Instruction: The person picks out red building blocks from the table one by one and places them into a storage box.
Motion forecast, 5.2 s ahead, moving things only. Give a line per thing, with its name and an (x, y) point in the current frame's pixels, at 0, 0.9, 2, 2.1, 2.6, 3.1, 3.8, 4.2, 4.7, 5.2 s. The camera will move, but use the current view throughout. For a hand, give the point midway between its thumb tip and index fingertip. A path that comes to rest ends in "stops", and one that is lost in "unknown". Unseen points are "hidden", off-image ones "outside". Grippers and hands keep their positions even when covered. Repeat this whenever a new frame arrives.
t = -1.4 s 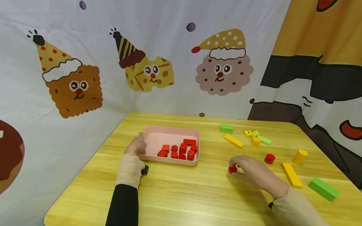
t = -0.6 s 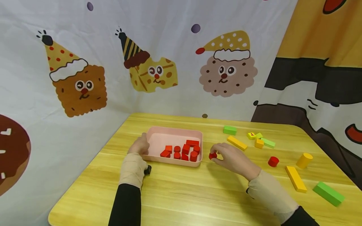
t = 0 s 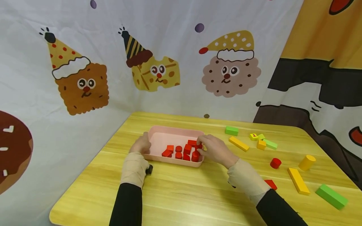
small red cylinder block: (199, 146) (186, 139) (183, 143) stops
right hand: (200, 150) (185, 142) (184, 143) (184, 141) (193, 137) (208, 142) (228, 151) (244, 153) (261, 155) (273, 159)

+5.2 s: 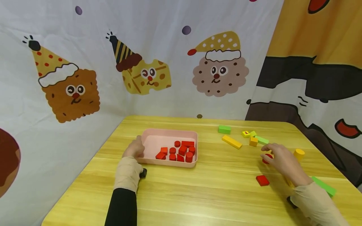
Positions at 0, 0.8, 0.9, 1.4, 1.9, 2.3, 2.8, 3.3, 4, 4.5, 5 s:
larger red cylinder block: (267, 159) (266, 159) (267, 159) (265, 158) (259, 154) (250, 154) (240, 152) (224, 151) (204, 149) (192, 145) (182, 141)
right hand: (263, 155) (268, 160) (268, 160) (267, 159) (260, 157) (251, 156) (240, 154) (225, 152) (205, 151) (192, 147) (181, 144)

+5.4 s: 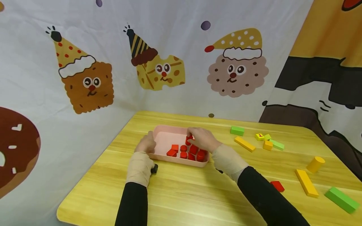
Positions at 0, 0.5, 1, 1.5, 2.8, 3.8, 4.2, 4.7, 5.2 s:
larger red cylinder block: (189, 139) (185, 140) (181, 142) stops
right hand: (189, 141) (185, 141) (181, 143) (183, 143) (222, 156) (256, 172) (270, 182) (275, 188) (275, 188)

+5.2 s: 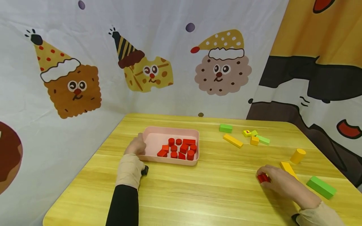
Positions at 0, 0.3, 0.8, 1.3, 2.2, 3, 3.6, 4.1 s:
flat red block: (264, 178) (258, 173) (236, 160) (212, 151) (172, 149) (156, 145) (152, 151) (150, 152)
right hand: (261, 181) (256, 177) (234, 163) (211, 154) (170, 153) (155, 149) (153, 152) (152, 154)

